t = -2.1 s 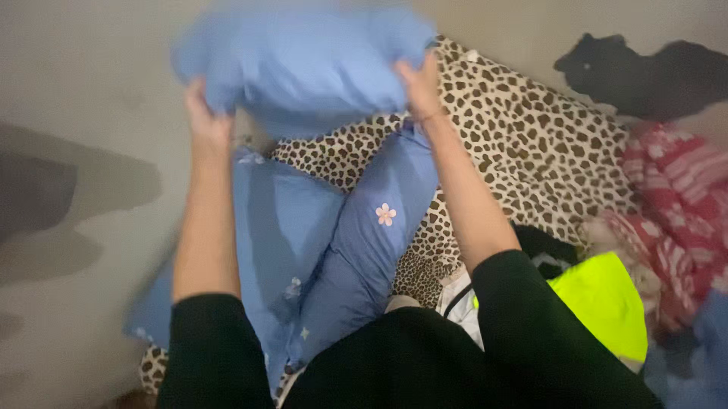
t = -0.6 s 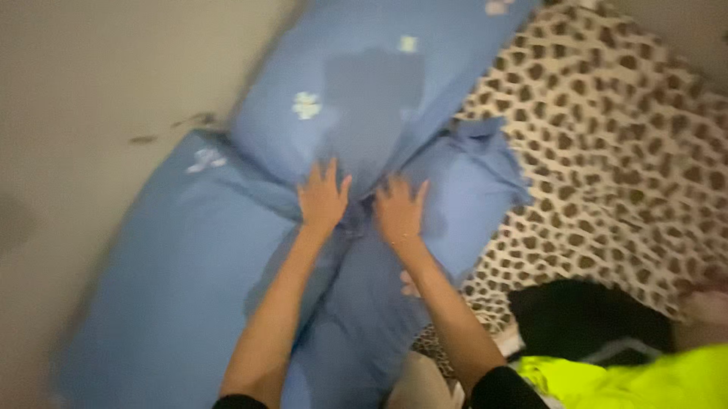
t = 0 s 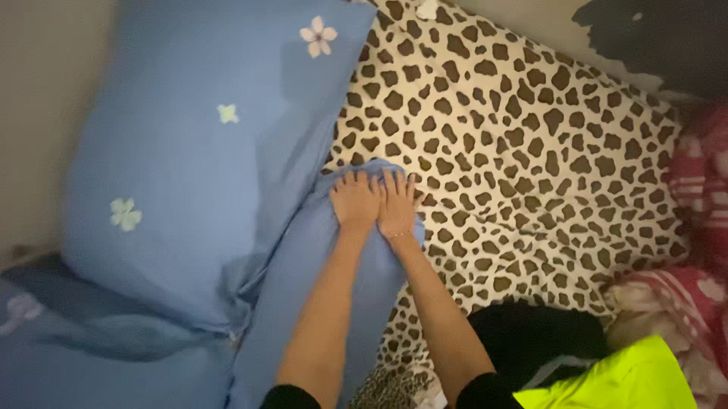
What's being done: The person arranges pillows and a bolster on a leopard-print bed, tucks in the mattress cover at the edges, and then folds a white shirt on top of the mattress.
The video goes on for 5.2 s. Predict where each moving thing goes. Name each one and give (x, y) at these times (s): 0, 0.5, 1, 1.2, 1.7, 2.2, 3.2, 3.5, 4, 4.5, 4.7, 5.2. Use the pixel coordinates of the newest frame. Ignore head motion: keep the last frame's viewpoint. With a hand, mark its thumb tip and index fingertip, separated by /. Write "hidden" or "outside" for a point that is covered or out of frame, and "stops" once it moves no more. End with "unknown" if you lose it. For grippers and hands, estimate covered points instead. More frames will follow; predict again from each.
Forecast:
small crumpled white tissue: (427, 9) (427, 9) (400, 89) (444, 258) hidden hidden outside outside outside stops
left hand: (374, 178)/(361, 178) (373, 174)/(348, 202) (362, 184)/(336, 209) (354, 180)/(328, 204) (399, 212)/(370, 193) (470, 333)/(496, 320) outside outside outside outside outside outside
right hand: (379, 189)/(383, 170) (388, 149)/(392, 147) (409, 85)/(416, 72) (446, 258)/(446, 253) (428, 304)/(429, 304) (517, 295)/(530, 287) outside outside outside outside outside outside

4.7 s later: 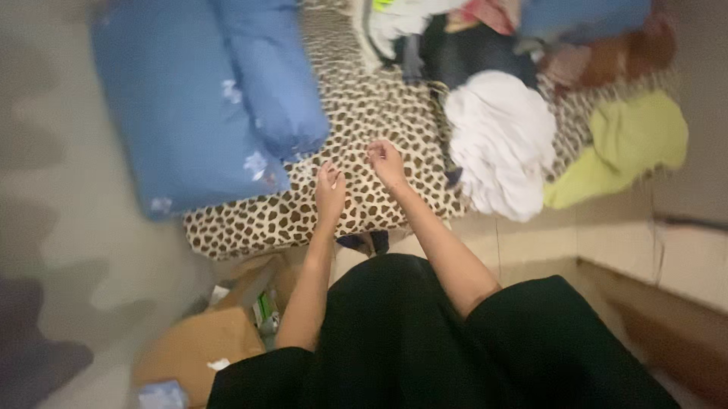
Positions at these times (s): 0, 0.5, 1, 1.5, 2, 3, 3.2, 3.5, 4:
plain white cloth: (498, 153) (498, 153) (498, 153) (498, 153) (525, 121) (550, 178) (562, 165) (557, 185) (545, 157)
left hand: (342, 173)/(329, 161) (439, 180)/(437, 174) (455, 186)/(449, 171) (502, 158)/(494, 149) (540, 175)/(523, 170) (504, 170)/(496, 178) (507, 166)/(503, 178) (569, 127)/(577, 133) (575, 167)/(579, 163)
right hand: (373, 150)/(372, 147) (523, 206)/(524, 197) (537, 212)/(533, 205) (568, 192)/(562, 185) (559, 166)/(552, 168) (631, 156)/(592, 151) (605, 159)/(609, 138) (595, 214)/(567, 201) (669, 144)/(633, 133)

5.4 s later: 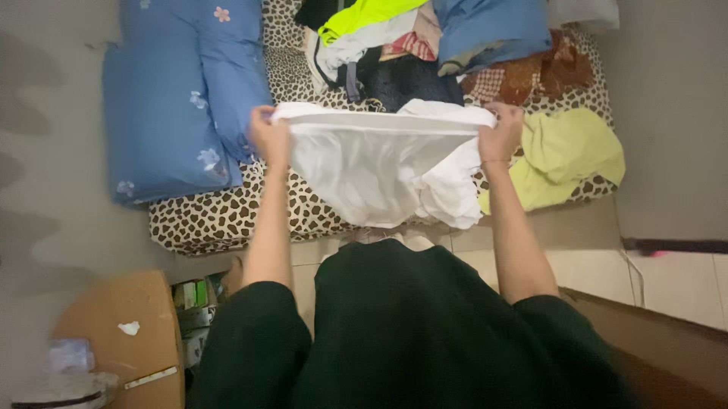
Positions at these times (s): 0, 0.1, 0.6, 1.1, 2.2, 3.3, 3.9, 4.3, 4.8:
plain white cloth: (370, 159) (372, 159) (375, 184) (404, 165) (396, 174) (394, 161) (392, 165) (388, 185) (384, 176)
left hand: (280, 122)/(272, 110) (277, 126)/(272, 115) (348, 150)/(356, 147) (391, 176)/(397, 177) (359, 171)/(359, 161) (326, 160)/(321, 148) (277, 133)/(281, 128) (267, 143)/(278, 149) (247, 142)/(255, 144)
right hand: (488, 126)/(485, 108) (490, 131)/(487, 115) (437, 166)/(430, 154) (432, 122)/(427, 111) (454, 164)/(449, 171) (482, 152)/(472, 150) (529, 118)/(513, 122) (509, 134)/(499, 137) (548, 125)/(545, 117)

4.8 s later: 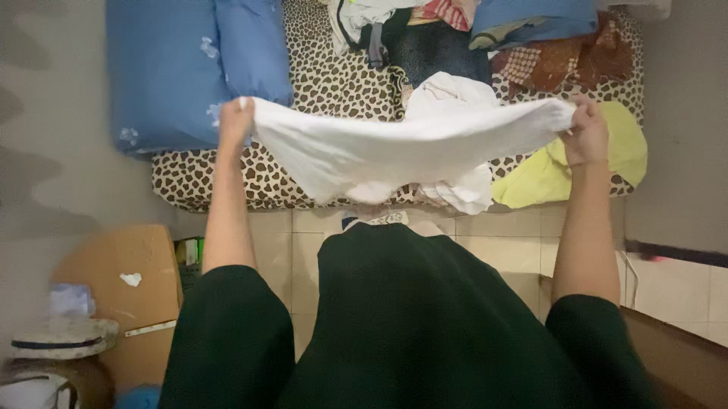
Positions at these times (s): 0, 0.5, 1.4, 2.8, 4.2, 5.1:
plain white cloth: (392, 148) (400, 134) (403, 134) (385, 141) (375, 167) (341, 143)
white garment with lace trim: (450, 100) (450, 100) (450, 100) (450, 100) (450, 100) (471, 107)
left hand: (248, 99)/(257, 102) (212, 80)/(208, 65) (382, 95)/(388, 88) (307, 129)/(308, 124) (329, 204)/(333, 212) (381, 204)/(381, 208)
right hand: (575, 107)/(573, 97) (566, 121)/(571, 102) (453, 94)/(473, 80) (473, 113)/(459, 112) (425, 193)/(424, 193) (440, 185)/(444, 182)

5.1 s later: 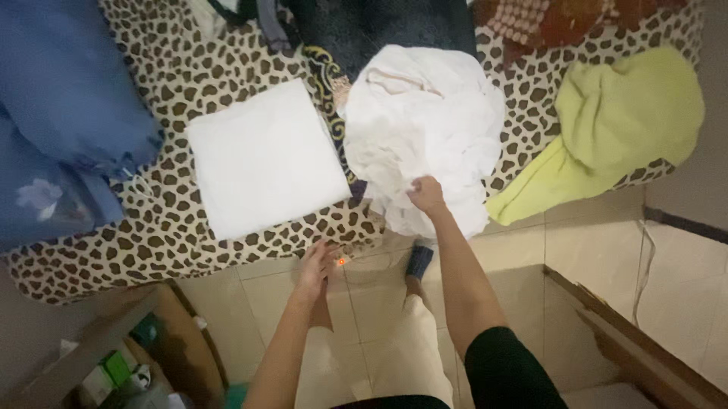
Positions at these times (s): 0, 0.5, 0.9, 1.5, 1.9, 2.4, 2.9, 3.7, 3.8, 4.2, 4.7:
white garment with lace trim: (423, 134) (421, 135) (439, 186) (371, 241) (392, 303) (332, 370) (338, 331) (338, 408) outside (307, 312) (292, 306)
left hand: (321, 246)/(325, 243) (402, 186)/(407, 184) (395, 279)/(406, 259) (342, 272)/(347, 232) (285, 243)/(268, 224) unknown
right hand: (404, 192)/(410, 183) (432, 255)/(417, 246) (471, 171)/(449, 163) (390, 332)/(384, 264) (523, 293)/(486, 250) (460, 283)/(422, 229) (536, 386)/(491, 383) outside outside (409, 265)/(407, 270) (342, 249)/(354, 235)

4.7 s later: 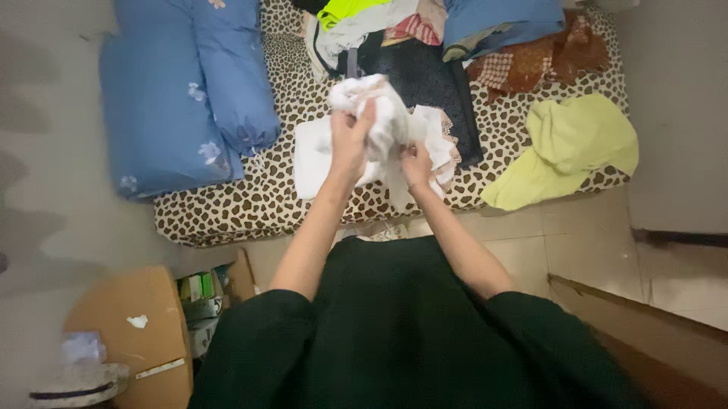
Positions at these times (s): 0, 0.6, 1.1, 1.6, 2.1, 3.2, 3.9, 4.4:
white garment with lace trim: (387, 131) (389, 166) (388, 178) (364, 167) (368, 145) (365, 170) (360, 153) (347, 153)
left hand: (371, 104)/(367, 92) (339, 168)/(324, 176) (376, 156)/(377, 154) (315, 121)/(329, 121) (268, 111)/(292, 112) (351, 151)/(343, 126) (335, 110)/(346, 118) (315, 113)/(328, 114)
right hand: (400, 147)/(406, 145) (449, 124)/(446, 127) (395, 141)/(397, 145) (415, 163)/(416, 162) (462, 112)/(461, 106) (395, 145)/(400, 144) (407, 168)/(395, 166) (383, 163)/(375, 165)

